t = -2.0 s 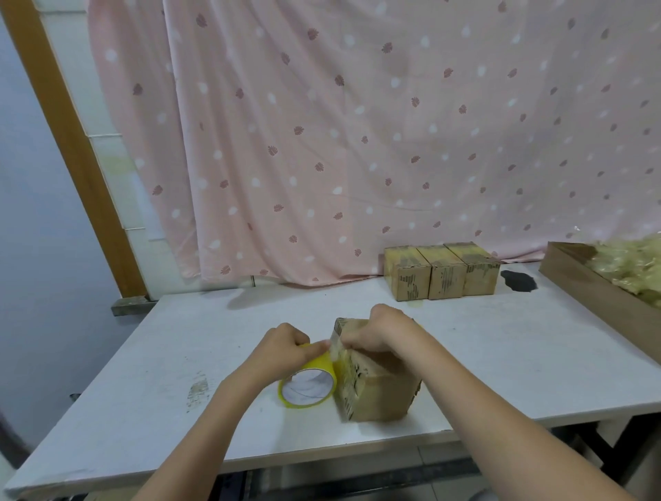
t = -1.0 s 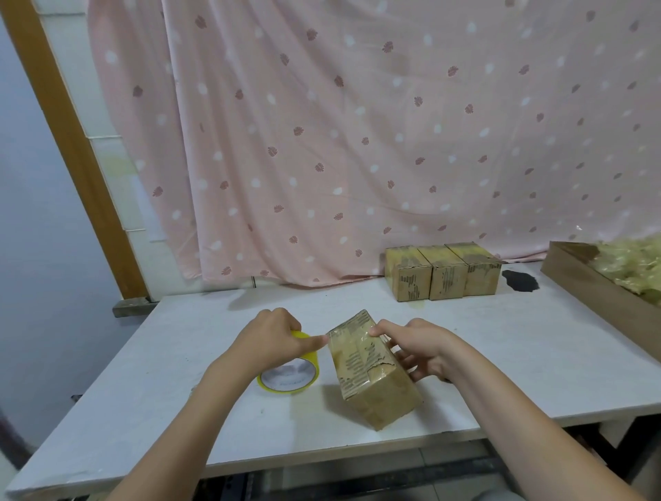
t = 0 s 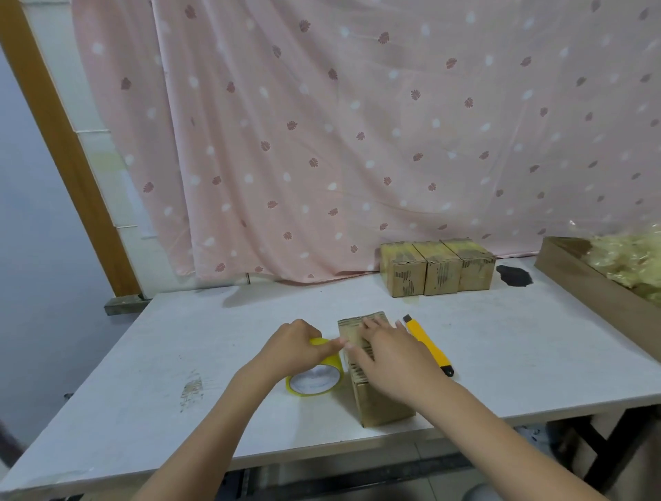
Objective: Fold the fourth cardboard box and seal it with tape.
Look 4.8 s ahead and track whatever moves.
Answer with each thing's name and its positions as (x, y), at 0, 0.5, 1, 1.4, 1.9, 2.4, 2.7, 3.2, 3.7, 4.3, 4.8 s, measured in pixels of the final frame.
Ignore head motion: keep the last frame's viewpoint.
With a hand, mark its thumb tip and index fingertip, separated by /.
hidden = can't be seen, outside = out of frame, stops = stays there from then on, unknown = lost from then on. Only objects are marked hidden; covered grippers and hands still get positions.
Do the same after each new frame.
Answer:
yellow tape roll: (314, 370) (317, 374) (308, 372) (295, 375) (288, 373) (288, 362) (280, 370) (307, 371) (326, 367) (323, 373) (295, 376)
left hand: (344, 337)/(303, 342) (329, 328)/(307, 357) (325, 341)/(280, 342) (321, 341)/(275, 345) (315, 340)/(271, 344) (307, 324)/(267, 338) (315, 339)/(270, 336) (344, 344)/(299, 340) (352, 326)/(316, 340) (327, 344)/(301, 364) (322, 352)/(284, 355)
right hand: (351, 341)/(361, 333) (329, 340)/(370, 321) (345, 341)/(369, 334) (354, 335)/(375, 335) (352, 331)/(376, 330) (355, 317)/(377, 325) (362, 319)/(380, 330) (385, 323)/(398, 339) (355, 339)/(384, 328) (356, 345)/(374, 330) (353, 342)/(374, 332)

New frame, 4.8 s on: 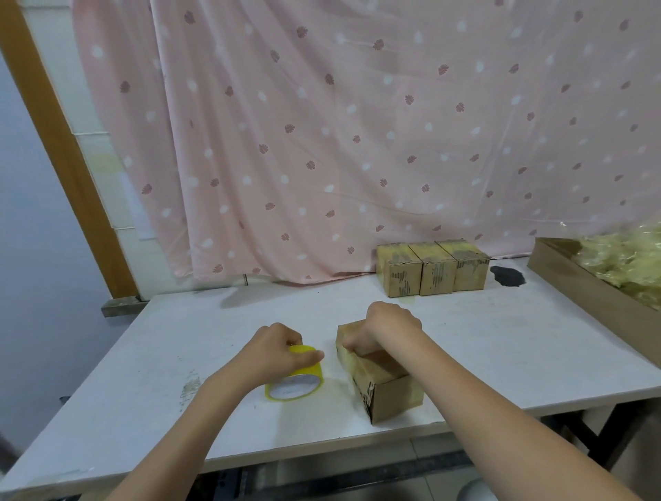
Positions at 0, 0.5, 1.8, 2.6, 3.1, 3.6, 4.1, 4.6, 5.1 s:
yellow tape roll: (293, 375) (293, 363) (308, 371) (300, 367) (295, 368) (281, 371) (295, 373) (320, 370) (314, 372)
small cardboard box: (379, 373) (372, 359) (373, 367) (371, 364) (369, 361) (369, 361) (372, 362) (380, 369) (374, 373)
left hand: (321, 351)/(283, 354) (305, 324)/(269, 340) (338, 339)/(297, 342) (318, 332)/(275, 334) (318, 331)/(270, 334) (313, 341)/(268, 333) (331, 348)/(286, 341) (349, 341)/(307, 340) (328, 325)/(296, 344)
right hand: (351, 341)/(371, 331) (355, 318)/(381, 321) (373, 324)/(382, 326) (342, 337)/(368, 335) (354, 327)/(377, 333) (360, 325)/(379, 333) (366, 328)/(380, 341) (396, 327)/(396, 325) (334, 335)/(366, 330)

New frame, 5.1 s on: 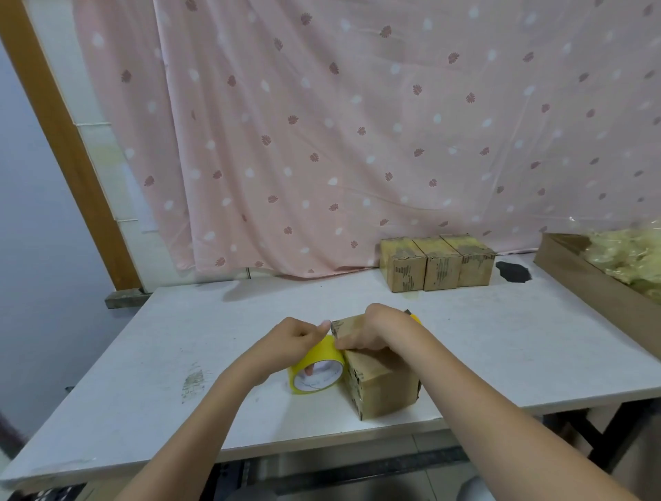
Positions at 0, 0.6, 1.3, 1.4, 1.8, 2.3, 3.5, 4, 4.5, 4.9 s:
yellow tape roll: (316, 366) (293, 375) (292, 375) (299, 376) (288, 368) (289, 360) (303, 362) (286, 365) (317, 367) (324, 373)
left hand: (330, 319)/(298, 338) (323, 344)/(283, 348) (318, 341)/(281, 353) (318, 337)/(282, 353) (321, 334)/(280, 344) (316, 326)/(280, 331) (330, 337)/(292, 337) (314, 337)/(275, 340) (350, 343)/(309, 341) (338, 322)/(325, 347)
right hand: (336, 329)/(369, 324) (338, 339)/(366, 332) (341, 338)/(370, 331) (344, 330)/(371, 330) (350, 324)/(379, 326) (354, 323)/(380, 329) (352, 335)/(372, 337) (353, 341)/(366, 346) (377, 330)/(391, 337) (331, 325)/(376, 334)

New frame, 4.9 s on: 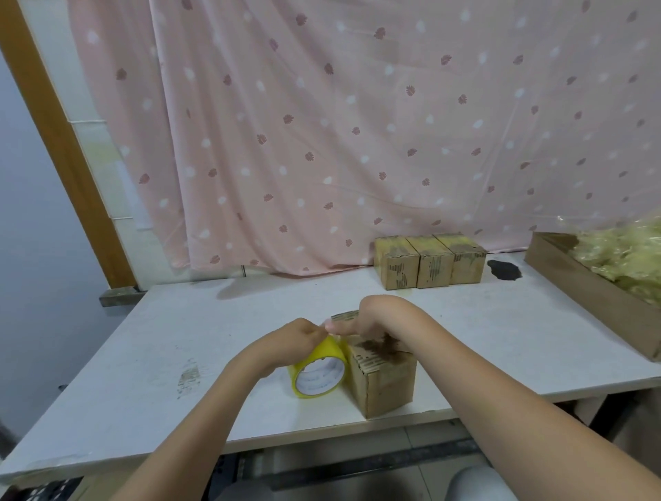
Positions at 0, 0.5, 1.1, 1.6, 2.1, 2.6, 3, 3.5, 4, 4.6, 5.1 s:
yellow tape roll: (318, 368) (308, 368) (284, 367) (280, 355) (282, 367) (295, 373) (315, 368) (315, 370) (286, 368) (286, 362) (290, 369)
small cardboard box: (376, 365) (375, 365) (377, 361) (365, 354) (364, 358) (365, 358) (375, 363) (373, 364) (371, 354) (368, 348) (359, 355)
left hand: (332, 318)/(319, 343) (326, 333)/(287, 336) (326, 339)/(277, 340) (303, 328)/(261, 327) (317, 342)/(277, 340) (326, 344)/(288, 347) (339, 327)/(304, 344) (326, 334)/(292, 350) (314, 332)/(273, 341) (305, 329)/(271, 339) (314, 339)/(282, 346)
right hand: (324, 321)/(369, 330) (337, 339)/(370, 332) (341, 332)/(379, 318) (352, 315)/(380, 322) (360, 321)/(371, 342) (362, 314)/(374, 332) (335, 323)/(374, 321) (340, 338)/(370, 326) (340, 323)/(375, 316) (353, 310)/(376, 326) (354, 317)/(367, 337)

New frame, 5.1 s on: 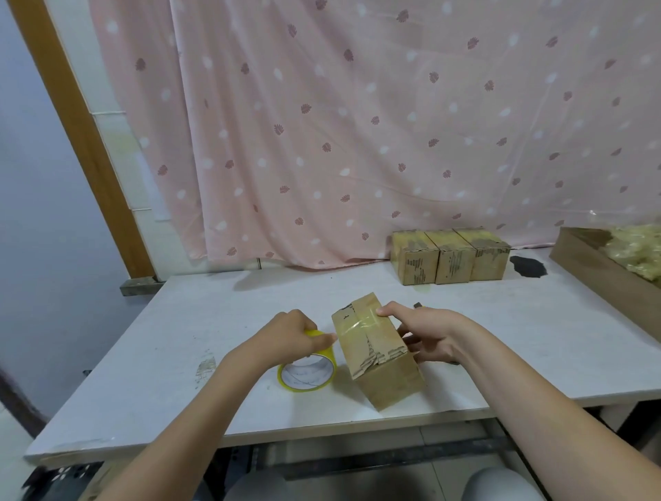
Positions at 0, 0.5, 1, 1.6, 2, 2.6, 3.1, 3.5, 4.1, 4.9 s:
yellow tape roll: (307, 363) (333, 359) (329, 355) (299, 357) (303, 359) (327, 361) (335, 361) (329, 361) (314, 364) (295, 348)
small cardboard box: (377, 351) (392, 358) (390, 357) (392, 347) (382, 352) (393, 354) (394, 362) (395, 363) (389, 358) (386, 353)
left hand: (331, 334)/(299, 340) (350, 325)/(323, 338) (339, 324)/(300, 332) (326, 319)/(285, 327) (330, 327)/(291, 331) (353, 328)/(322, 342) (348, 310)/(325, 336) (346, 333)/(307, 334) (336, 326)/(295, 338) (334, 318)/(290, 321)
right hand: (372, 313)/(385, 333) (352, 318)/(382, 318) (357, 327)/(386, 320) (371, 308)/(404, 305) (372, 312)/(395, 322) (399, 311)/(412, 316) (350, 333)/(388, 328) (353, 335)/(390, 322) (360, 322)/(385, 321) (372, 307)/(387, 320)

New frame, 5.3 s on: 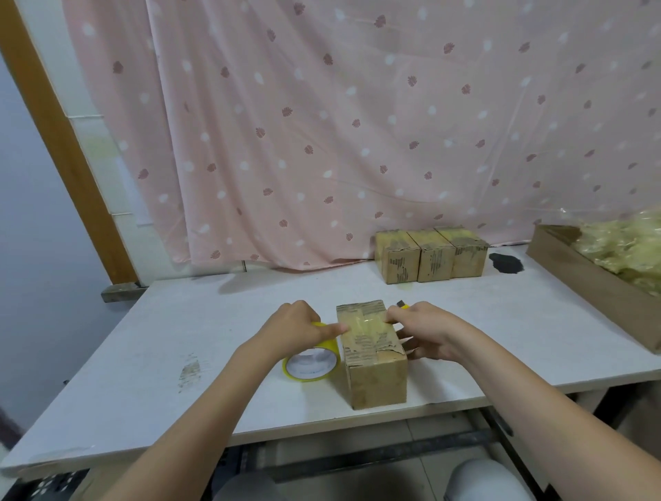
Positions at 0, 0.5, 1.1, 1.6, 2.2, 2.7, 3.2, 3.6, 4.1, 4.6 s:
yellow tape roll: (311, 354) (316, 360) (314, 353) (287, 355) (280, 363) (297, 361) (306, 363) (292, 342) (281, 342) (284, 357)
small cardboard box: (372, 354) (374, 356) (376, 355) (372, 351) (368, 348) (370, 356) (365, 354) (360, 346) (359, 346) (369, 347)
left hand: (347, 325)/(303, 329) (338, 312)/(314, 341) (324, 322)/(286, 331) (319, 327)/(275, 325) (320, 332)/(273, 331) (340, 331)/(294, 329) (320, 322)/(284, 335) (311, 312)/(266, 312) (306, 316)/(263, 312) (324, 334)/(279, 325)
right hand: (381, 321)/(388, 330) (331, 320)/(366, 330) (343, 329)/(373, 322) (348, 315)/(381, 311) (360, 318)/(379, 329) (381, 325)/(387, 323) (330, 332)/(361, 319) (336, 318)/(367, 316) (348, 320)/(370, 332) (367, 319)/(379, 332)

